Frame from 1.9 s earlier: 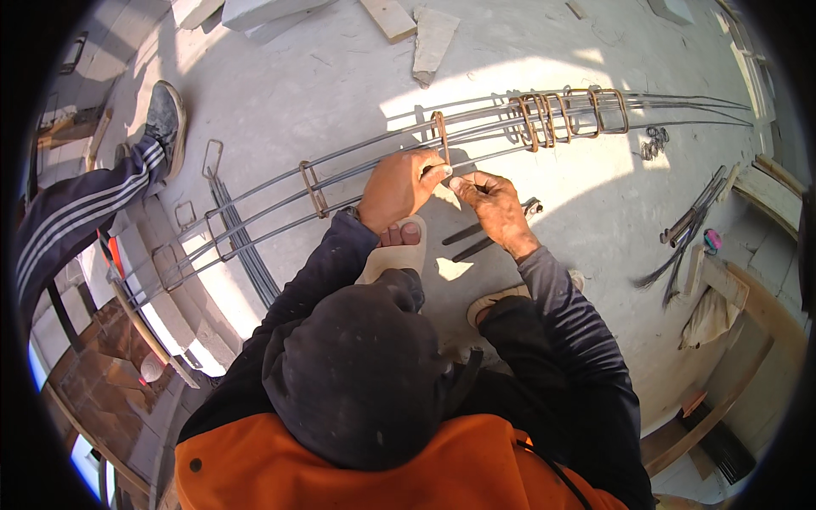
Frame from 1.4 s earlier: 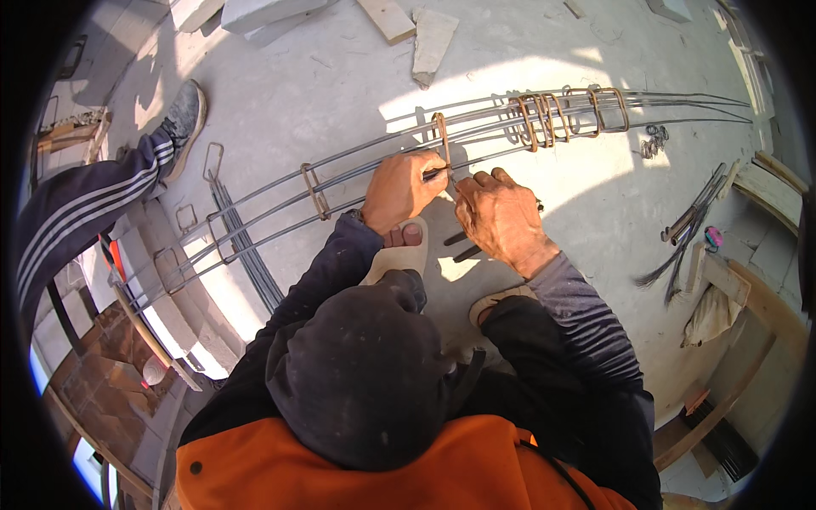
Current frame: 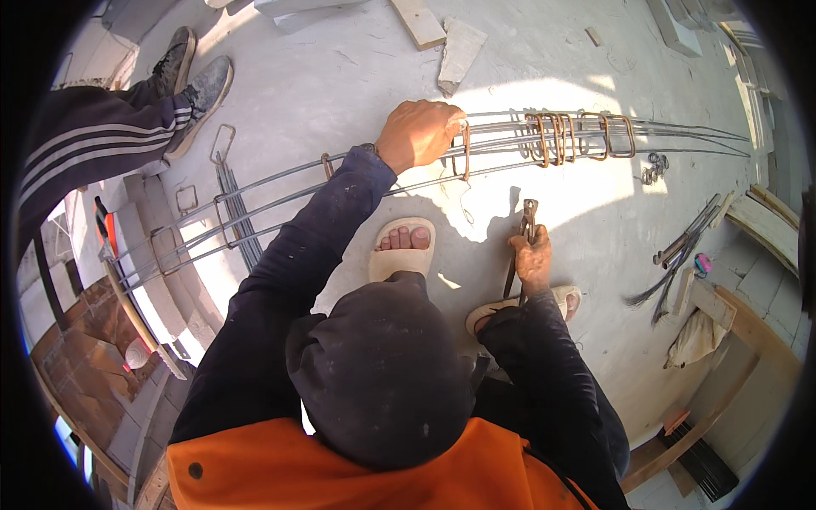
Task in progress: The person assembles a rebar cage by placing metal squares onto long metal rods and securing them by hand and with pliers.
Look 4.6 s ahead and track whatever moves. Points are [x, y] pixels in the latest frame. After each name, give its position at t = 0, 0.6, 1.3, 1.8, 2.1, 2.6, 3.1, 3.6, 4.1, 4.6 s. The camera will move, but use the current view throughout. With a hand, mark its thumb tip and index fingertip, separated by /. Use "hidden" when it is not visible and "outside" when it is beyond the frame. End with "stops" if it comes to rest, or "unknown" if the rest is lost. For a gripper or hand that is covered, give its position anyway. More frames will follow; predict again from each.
black pliers with orange bands: [523, 242] [505, 234] [497, 213] [502, 234] [512, 227] [507, 244] [503, 246] [509, 234] [492, 228] [495, 242]
left hand: [457, 126]/[460, 116] [469, 131]/[454, 122] [470, 130]/[456, 119] [506, 242]/[535, 215] [514, 227]/[519, 212] [508, 240]/[515, 232] [505, 242]/[512, 232] [499, 213]/[515, 200] [478, 164]/[489, 155] [475, 167]/[480, 163]
right hand: [512, 237]/[521, 233] [509, 253]/[505, 228] [508, 232]/[516, 217] [493, 254]/[495, 248] [528, 265]/[538, 215] [522, 262]/[515, 262] [517, 264]/[505, 268] [511, 268]/[524, 240] [500, 265]/[513, 252] [490, 196]/[485, 190]

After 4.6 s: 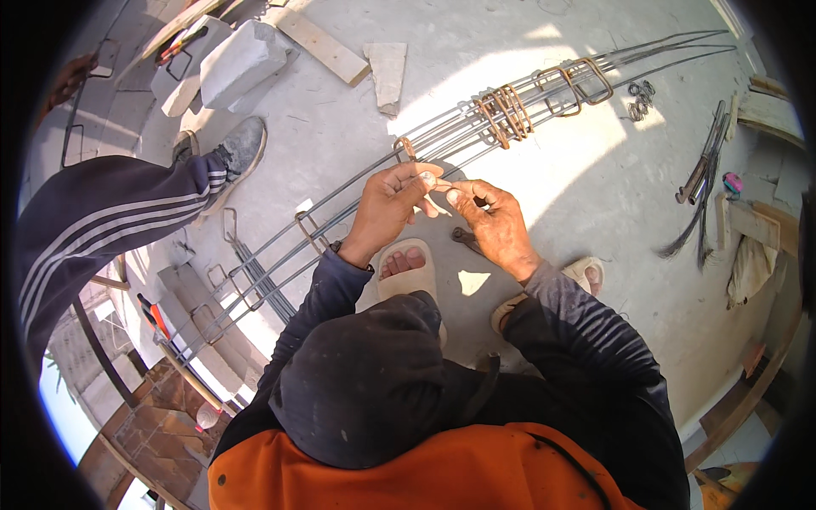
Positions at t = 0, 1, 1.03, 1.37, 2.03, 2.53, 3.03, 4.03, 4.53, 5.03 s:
rusty metal square: [409, 156] [415, 170] [414, 169] [419, 163] [419, 162] [415, 163] [417, 166] [413, 167] [413, 166] [429, 159]
thin tie wire: [442, 184] [416, 161] [413, 157] [408, 136] [416, 149] [411, 149] [414, 149] hidden hidden hidden
left hand: [427, 178]/[437, 171] [399, 171]/[403, 150] [400, 169]/[404, 148] [395, 161]/[406, 131] [403, 152]/[408, 136] [400, 158]/[400, 137] [399, 155]/[400, 142] [393, 158]/[394, 141] [394, 158]/[394, 140] [411, 152]/[412, 146]
right hand: [455, 199]/[454, 194] [442, 169]/[425, 162] [440, 169]/[424, 164] [478, 143]/[466, 149] [416, 169]/[424, 153] [419, 172]/[421, 162] [431, 170]/[436, 156] [536, 118]/[537, 126] [557, 108]/[560, 114] [491, 143]/[488, 134]

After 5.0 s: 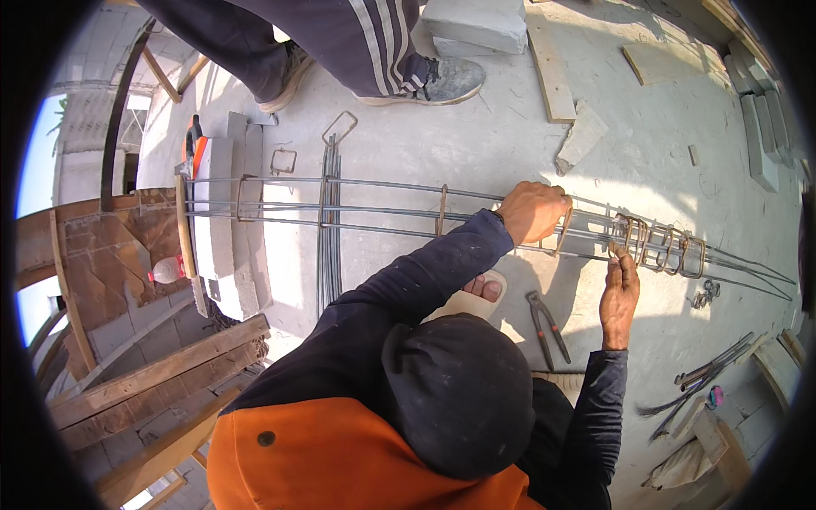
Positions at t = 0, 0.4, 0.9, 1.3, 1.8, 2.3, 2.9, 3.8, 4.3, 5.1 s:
left hand: [555, 212]/[558, 207] [552, 212]/[560, 201] [546, 193]/[555, 191] [546, 200]/[544, 207] [562, 197]/[552, 201] [568, 201]/[566, 200] [565, 199]/[566, 196] [560, 208]/[561, 206] [569, 212]/[568, 211] [566, 199]/[561, 206]
right hand: [615, 256]/[611, 245] [579, 260]/[576, 262] [572, 248]/[561, 254] [568, 241]/[561, 241] [570, 226]/[573, 217] [560, 237]/[574, 226] [574, 229]/[576, 223] [583, 199]/[587, 199] [571, 217]/[572, 215] [565, 228]/[574, 225]

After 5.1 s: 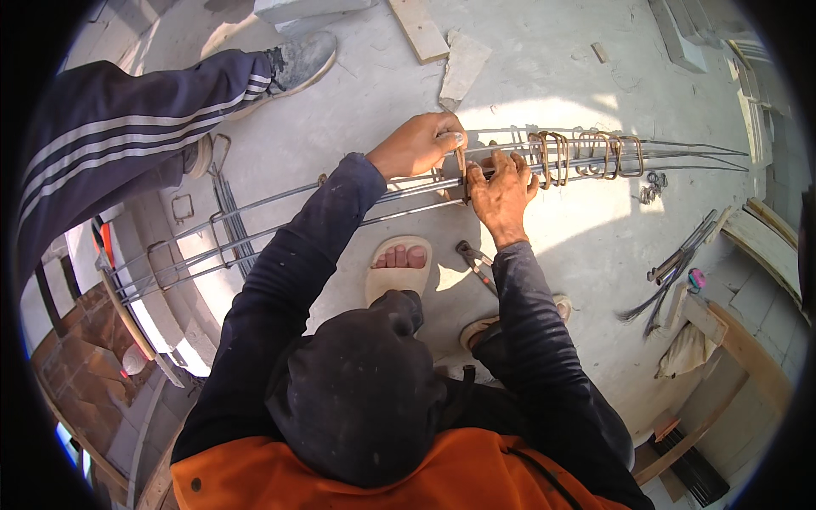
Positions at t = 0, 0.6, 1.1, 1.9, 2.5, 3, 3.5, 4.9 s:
black pliers with orange bands: [479, 265] [479, 265] [479, 265] [479, 265] [483, 267] [532, 253] [563, 155] [517, 87]
thin tie wire: [465, 149] [457, 134] [459, 132] [490, 130] [477, 133] stops
left hand: [461, 139]/[458, 147] [459, 140]/[457, 132] [458, 137]/[446, 132] [482, 123]/[483, 107] [445, 149]/[451, 132] [431, 166]/[450, 139] [431, 161]/[456, 143] [434, 160]/[455, 144]
right hand: [473, 167]/[482, 160] [461, 123]/[471, 124] [466, 132]/[462, 130] [468, 188]/[472, 159] [485, 284]/[495, 259] [547, 279]/[536, 272] [566, 168]/[534, 117] [533, 92]/[507, 66]

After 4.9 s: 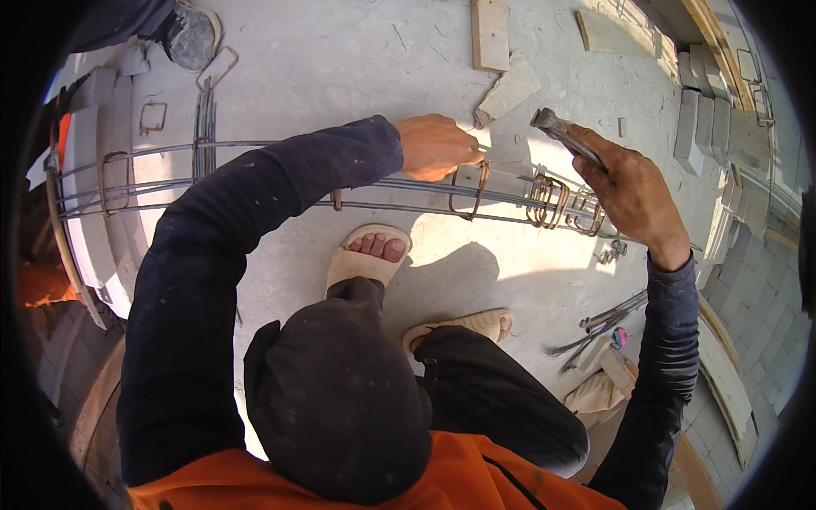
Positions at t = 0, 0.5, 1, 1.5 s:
black pliers with orange bands: [584, 153] [549, 132] [553, 158] [548, 183]
right hand: [588, 159]/[574, 124] [546, 158]/[515, 130] [533, 165]/[554, 161] [552, 210]/[560, 206]

